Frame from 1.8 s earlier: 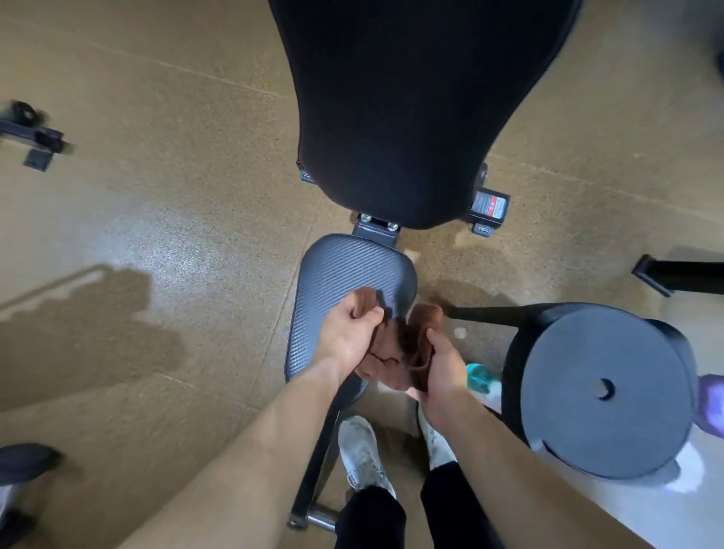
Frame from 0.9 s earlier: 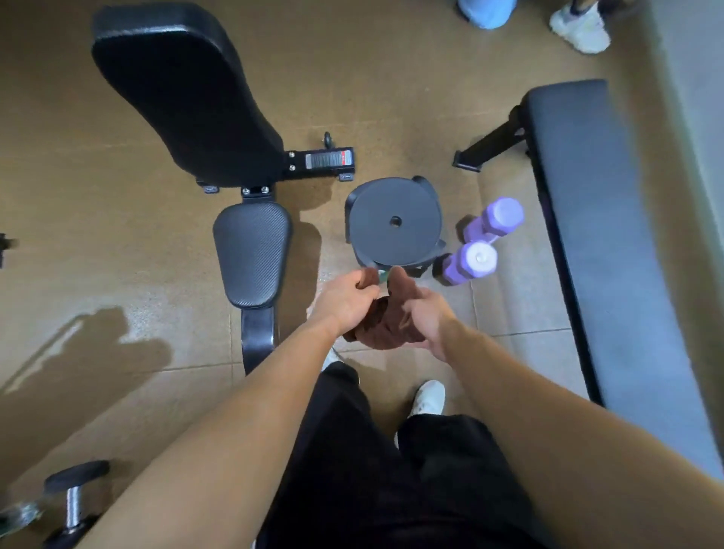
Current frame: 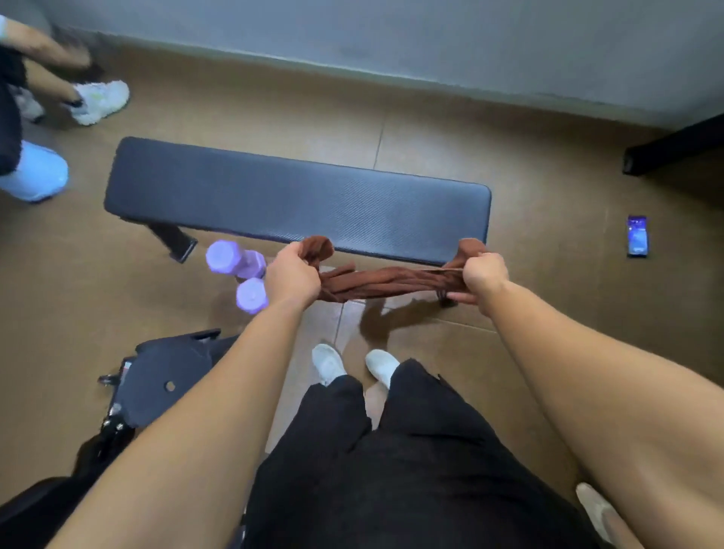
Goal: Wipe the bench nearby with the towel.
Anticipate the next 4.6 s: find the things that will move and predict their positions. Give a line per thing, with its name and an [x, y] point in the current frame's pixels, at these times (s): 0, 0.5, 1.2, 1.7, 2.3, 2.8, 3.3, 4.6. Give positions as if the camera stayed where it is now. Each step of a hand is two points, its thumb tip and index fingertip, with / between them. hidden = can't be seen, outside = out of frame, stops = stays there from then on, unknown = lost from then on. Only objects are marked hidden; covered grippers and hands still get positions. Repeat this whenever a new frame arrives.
brown towel: [387, 281] [423, 204] [429, 215] [427, 209] [413, 225] [458, 222] [425, 206] [408, 221]
left hand: [301, 270]/[323, 247] [339, 189]/[359, 182] [408, 224]/[398, 211] [422, 196]/[412, 175] [409, 226]/[410, 205] [460, 226]/[461, 202] [424, 201]/[423, 179] [407, 229]/[398, 208]
right hand: [468, 268]/[458, 259] [530, 196]/[529, 175] [457, 220]/[461, 210] [440, 203]/[451, 183] [422, 227]/[423, 212] [472, 231]/[477, 215] [438, 201]/[437, 187] [417, 229]/[432, 212]

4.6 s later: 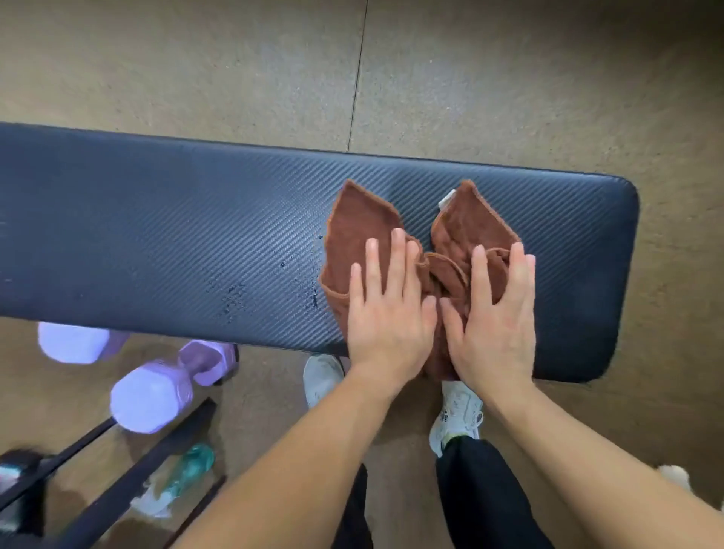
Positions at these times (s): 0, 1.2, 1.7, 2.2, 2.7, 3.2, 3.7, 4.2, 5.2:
brown towel: [430, 277] [257, 289] [112, 260] outside [39, 277] outside outside outside outside
left hand: [428, 296]/[404, 245] [245, 290]/[189, 287] [129, 262]/[80, 247] outside outside/[0, 254] outside outside outside outside
right hand: [452, 296]/[486, 251] [254, 270]/[240, 234] [119, 244]/[97, 217] outside [39, 254]/[19, 238] outside outside outside outside

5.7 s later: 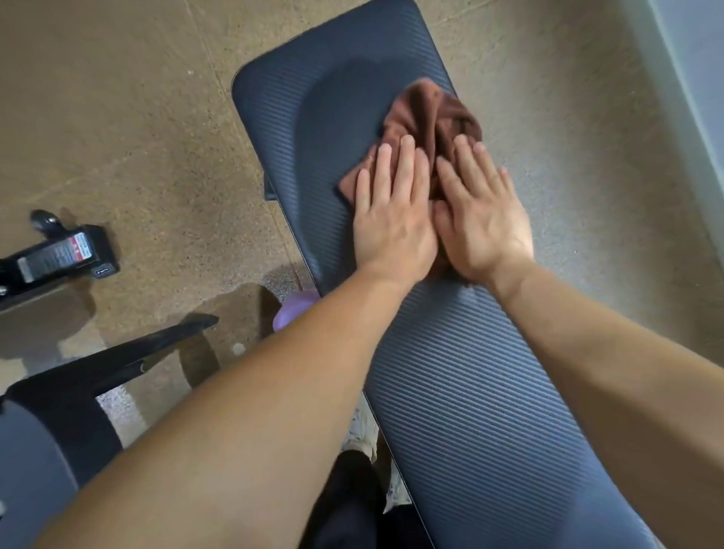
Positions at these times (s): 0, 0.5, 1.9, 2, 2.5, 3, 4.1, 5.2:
brown towel: [428, 170] [402, 276] [350, 56] [391, 50] [298, 87] [420, 70] [480, 217] [461, 194]
left hand: [425, 205]/[409, 159] [388, 306]/[381, 257] [320, 20]/[318, 29] outside/[361, 12] [269, 44]/[270, 54] outside/[421, 19] [492, 187]/[474, 187] [482, 154]/[458, 160]
right hand: [438, 204]/[446, 162] [412, 319]/[415, 274] [331, 7]/[340, 17] outside/[379, 2] [280, 33]/[299, 41] [433, 15]/[418, 32] [506, 208]/[502, 223] [500, 170]/[483, 185]

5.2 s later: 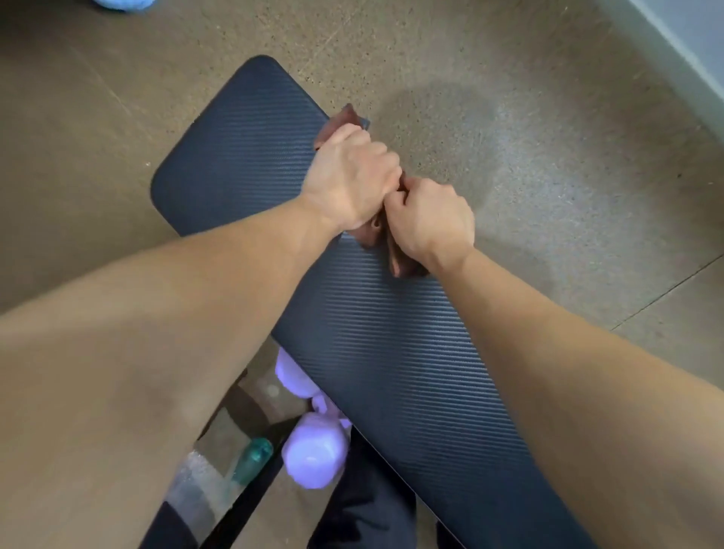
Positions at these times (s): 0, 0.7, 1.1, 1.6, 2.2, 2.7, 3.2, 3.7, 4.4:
brown towel: [380, 215] [425, 260] [509, 345] [487, 341] [631, 482] [565, 412] outside [668, 517] outside
left hand: [385, 172]/[368, 183] [445, 224]/[419, 227] [512, 304]/[487, 307] [526, 306]/[489, 297] [658, 445]/[618, 439] [591, 373]/[556, 372] outside/[722, 531] [695, 490]/[663, 483] outside
right hand: [400, 185]/[399, 198] [454, 247]/[452, 250] [533, 350]/[531, 346] [530, 317]/[520, 322] [668, 477]/[659, 479] [613, 408]/[597, 411] outside [710, 542]/[694, 520] outside

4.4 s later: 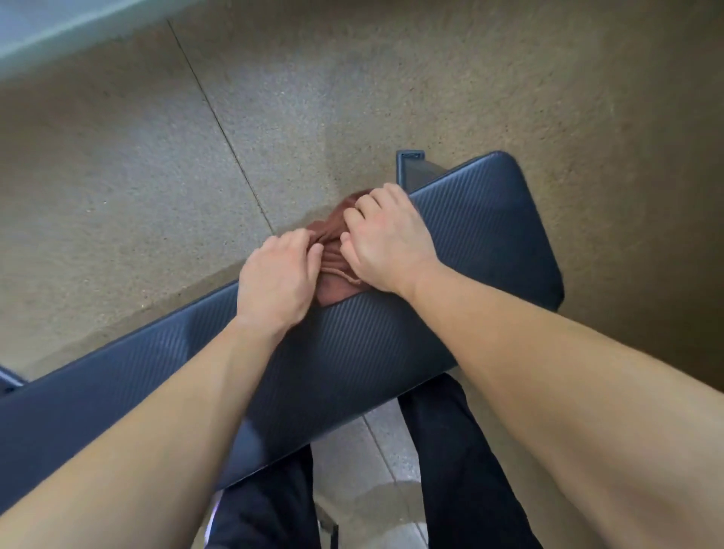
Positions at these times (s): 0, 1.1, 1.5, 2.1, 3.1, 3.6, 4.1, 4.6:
brown towel: [334, 251] [496, 205] [508, 218] [526, 258] [533, 270] [519, 258] [514, 294] [514, 290]
left hand: [318, 247]/[309, 249] [513, 153]/[500, 158] [511, 165]/[507, 158] [552, 231]/[527, 223] [556, 223]/[525, 222] [505, 318]/[505, 281] [527, 333]/[513, 339] [512, 318]/[492, 331]
right hand: [347, 235]/[367, 227] [528, 179]/[512, 169] [537, 213]/[531, 194] [560, 268]/[547, 262] [563, 255]/[546, 253] [532, 285]/[556, 250] [551, 288]/[559, 300] [521, 288]/[547, 284]

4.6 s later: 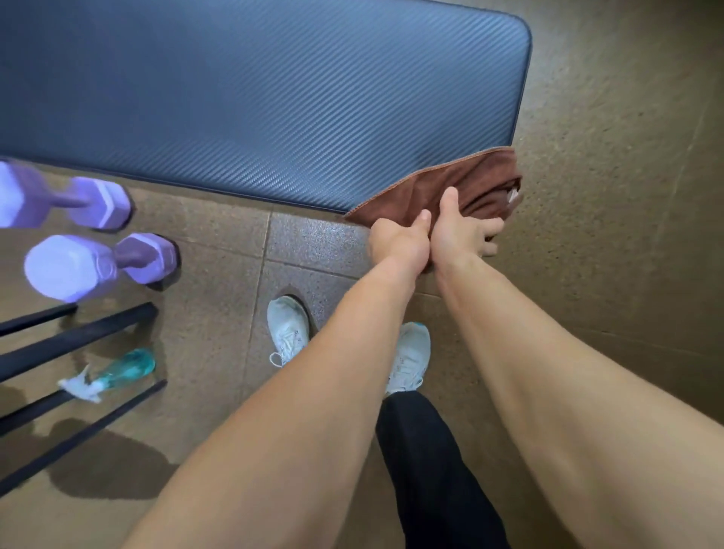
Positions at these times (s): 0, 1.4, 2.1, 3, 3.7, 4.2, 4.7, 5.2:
brown towel: [447, 195] [397, 218] [397, 204] [308, 181] [225, 164] [104, 141] [153, 159] [108, 152]
left hand: [424, 211]/[401, 229] [372, 201]/[374, 218] [351, 206]/[363, 217] [287, 200]/[313, 205] [206, 183]/[235, 192] [74, 158]/[107, 166] [139, 164]/[179, 182] [71, 151]/[86, 169]
right hand: [454, 191]/[485, 227] [418, 228]/[418, 167] [431, 170]/[421, 145] [331, 203]/[322, 180] [256, 191]/[240, 163] [132, 169]/[111, 137] [185, 196]/[157, 152] [178, 200]/[131, 153]

